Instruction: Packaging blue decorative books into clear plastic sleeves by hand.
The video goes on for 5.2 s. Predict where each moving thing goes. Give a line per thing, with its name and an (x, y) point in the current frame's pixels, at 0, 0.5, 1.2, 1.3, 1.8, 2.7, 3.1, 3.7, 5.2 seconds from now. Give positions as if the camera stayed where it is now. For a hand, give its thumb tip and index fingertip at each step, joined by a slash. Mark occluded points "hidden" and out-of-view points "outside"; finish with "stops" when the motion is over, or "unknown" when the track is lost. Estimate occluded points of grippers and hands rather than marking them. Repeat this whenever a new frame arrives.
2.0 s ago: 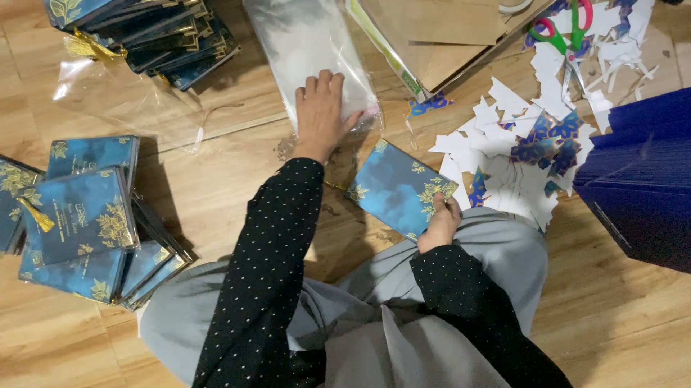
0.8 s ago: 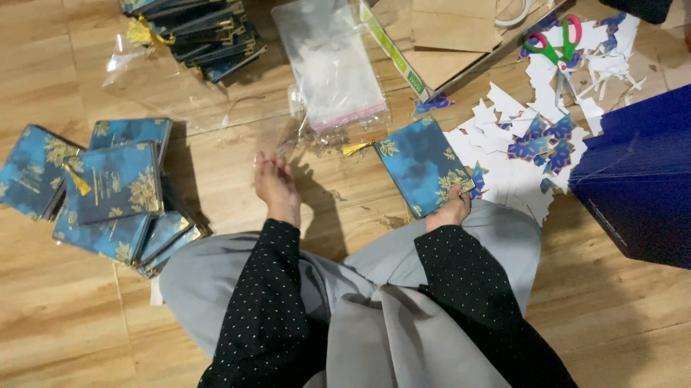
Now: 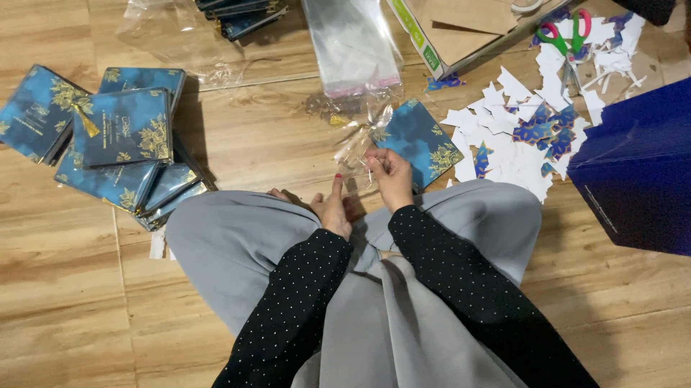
blue book with gold leaves and tassel: (418, 144) (418, 144) (407, 148) (408, 146) (396, 153) (386, 133) (393, 145) (390, 155) (388, 161)
clear plastic sleeve: (358, 135) (263, 127) (287, 165) (281, 167) (271, 169) (272, 159) stops
left hand: (336, 178)/(318, 196) (239, 121)/(236, 105) (345, 170)/(344, 162) (335, 173)/(335, 164) (334, 166)/(334, 159) (375, 156)/(374, 152) (349, 153)/(343, 142) (350, 160)/(347, 151) (328, 183)/(307, 169)
right hand: (371, 160)/(367, 153) (280, 117)/(268, 97) (410, 168)/(438, 138) (411, 178)/(450, 142) (422, 165)/(435, 152) (417, 146)/(427, 144) (420, 159)/(419, 152) (406, 167)/(404, 162) (408, 180)/(402, 167)

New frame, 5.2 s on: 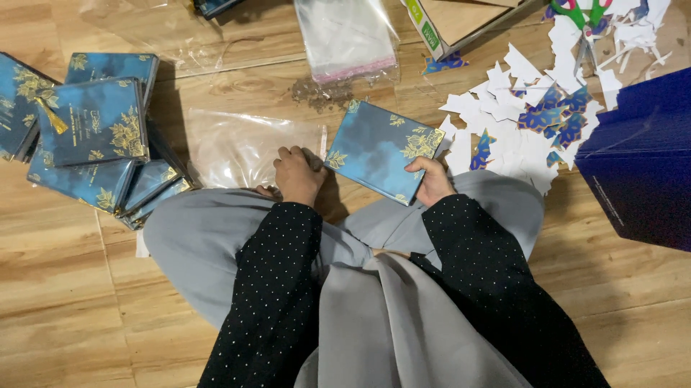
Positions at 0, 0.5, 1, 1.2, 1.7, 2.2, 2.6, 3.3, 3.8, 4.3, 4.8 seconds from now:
blue book with gold leaves and tassel: (383, 151) (377, 175) (377, 163) (377, 157) (378, 156) (379, 156) (388, 166) (386, 149) (382, 161) (379, 159) (377, 155)
clear plastic sleeve: (257, 151) (260, 127) (264, 128) (265, 132) (267, 118) (266, 119) (265, 122) (269, 141) (270, 133) (261, 125) (251, 124)
left hand: (322, 172)/(299, 158) (312, 158)/(311, 158) (314, 157)/(312, 155) (315, 157)/(315, 155) (307, 147)/(310, 145) (311, 145)/(308, 133) (308, 144)/(307, 130) (318, 156)/(319, 145) (322, 155)/(318, 140) (318, 134)/(324, 115) (317, 157)/(295, 136)
right hand: (406, 171)/(399, 155) (400, 177)/(398, 170) (402, 167)/(401, 161) (399, 164)/(396, 158) (397, 172)/(390, 153) (400, 174)/(395, 152) (413, 175)/(408, 168) (405, 162)/(402, 150) (405, 170)/(401, 160) (402, 169)/(398, 162) (403, 167)/(398, 156)

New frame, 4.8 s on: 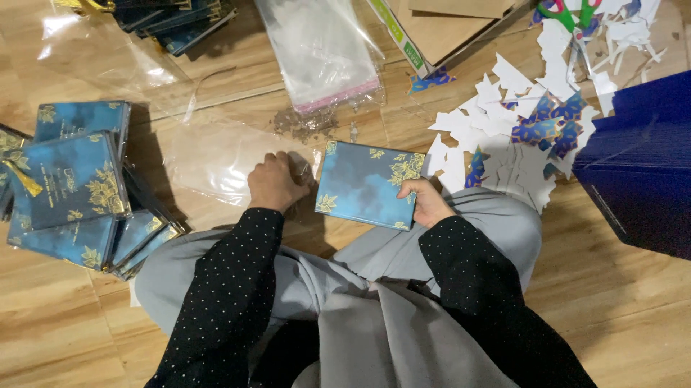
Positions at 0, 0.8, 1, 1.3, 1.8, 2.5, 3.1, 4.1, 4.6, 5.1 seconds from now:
blue book with gold leaves and tassel: (369, 184) (364, 203) (366, 200) (369, 193) (365, 191) (369, 183) (367, 182) (362, 185) stops
clear plastic sleeve: (235, 164) (248, 166) (249, 167) (248, 175) (255, 179) (249, 192) (248, 190) (243, 189) (241, 191) (238, 193)
left hand: (308, 187)/(283, 168) (302, 189)/(297, 187) (304, 190)/(301, 188) (307, 196)/(306, 194) (305, 199)/(301, 198) (299, 194)/(305, 183) (304, 193)/(306, 178) (304, 158)/(305, 150) (308, 158)/(304, 153) (307, 155)/(309, 158)
right hand: (396, 196)/(390, 183) (392, 206)/(389, 200) (393, 202)/(390, 195) (395, 198)/(391, 190) (392, 202)/(388, 192) (393, 195)/(387, 180) (384, 192)/(384, 175) (378, 191)/(379, 185) (380, 193)/(382, 186) (383, 196)/(385, 190)

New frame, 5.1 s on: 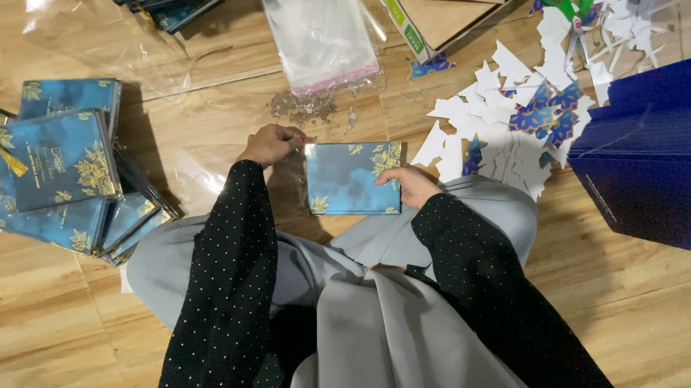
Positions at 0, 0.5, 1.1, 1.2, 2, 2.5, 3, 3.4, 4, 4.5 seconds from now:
blue book with gold leaves and tassel: (354, 178) (351, 179) (350, 166) (351, 161) (344, 168) (374, 240) (376, 271) (359, 263) (351, 265) (355, 268)
clear plastic sleeve: (229, 178) (234, 171) (252, 154) (253, 141) (251, 127) (352, 142) (358, 187) (342, 180) (333, 182) (337, 185)
left hand: (299, 141)/(302, 144) (318, 136)/(318, 140) (331, 117)/(325, 95) (296, 122)/(261, 105) (294, 166)/(299, 171) (325, 199)/(324, 208) (344, 248)/(342, 247) (319, 251)/(317, 239) (309, 258)/(312, 249) (314, 261)/(316, 250)
right hand: (376, 184)/(378, 178) (375, 183)/(376, 179) (367, 174)/(367, 169) (367, 171)/(367, 166) (360, 184)/(356, 176) (399, 176)/(385, 176) (401, 241)/(400, 247) (412, 228)/(400, 223) (396, 240)/(396, 243) (397, 236)/(395, 236)

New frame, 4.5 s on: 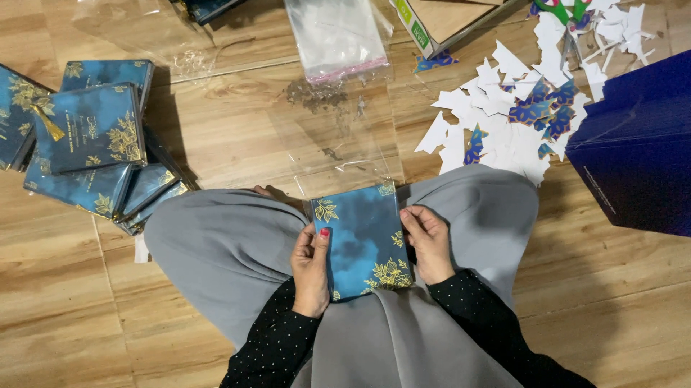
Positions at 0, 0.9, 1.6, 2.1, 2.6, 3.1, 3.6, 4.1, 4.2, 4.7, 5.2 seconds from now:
blue book with gold leaves and tassel: (362, 240) (368, 250) (365, 212) (379, 153) (372, 148) (371, 159) (363, 175) (359, 192) (361, 193) (346, 132) (342, 108)
clear plastic sleeve: (348, 162) (363, 185) (363, 200) (379, 159) (372, 157) (371, 166) (363, 181) (361, 196) (362, 194) (350, 121) (346, 120)
left hand: (324, 229)/(326, 222) (339, 254)/(342, 241) (333, 217)/(333, 222) (344, 188)/(325, 136) (348, 164)/(342, 153) (352, 168)/(342, 148) (349, 176)/(339, 156) (347, 193)/(340, 191) (349, 197)/(343, 194) (327, 103)/(322, 101) (331, 183)/(331, 171)
right hand: (402, 212)/(400, 213) (398, 232)/(396, 226) (419, 213)/(434, 175) (394, 167)/(398, 151) (420, 142)/(413, 142) (424, 145)/(409, 130) (425, 150)/(404, 132) (405, 162)/(396, 165) (407, 160)/(398, 166) (398, 75)/(389, 81) (388, 169)/(389, 166)

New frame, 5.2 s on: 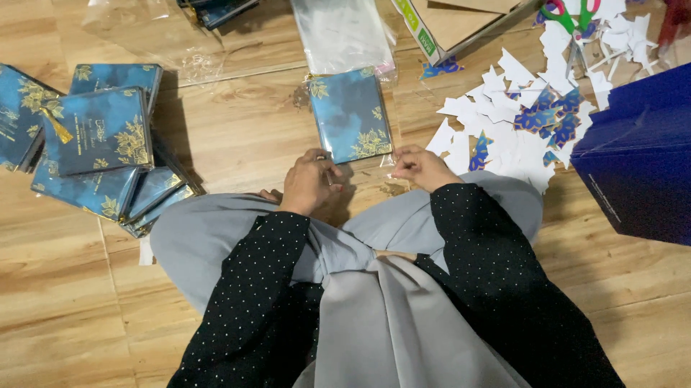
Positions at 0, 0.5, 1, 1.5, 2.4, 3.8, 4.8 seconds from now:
left hand: (337, 190)/(337, 177) (331, 166)/(325, 169) (343, 174)/(330, 166) (331, 188)/(326, 185) (344, 182)/(336, 187) (336, 183)/(331, 183) (346, 185)/(336, 185)
right hand: (394, 176)/(395, 173) (388, 149)/(393, 148) (391, 145)/(398, 140) (403, 159)/(411, 137) (348, 191)/(348, 184) (345, 197)/(348, 194) (433, 142)/(428, 144)

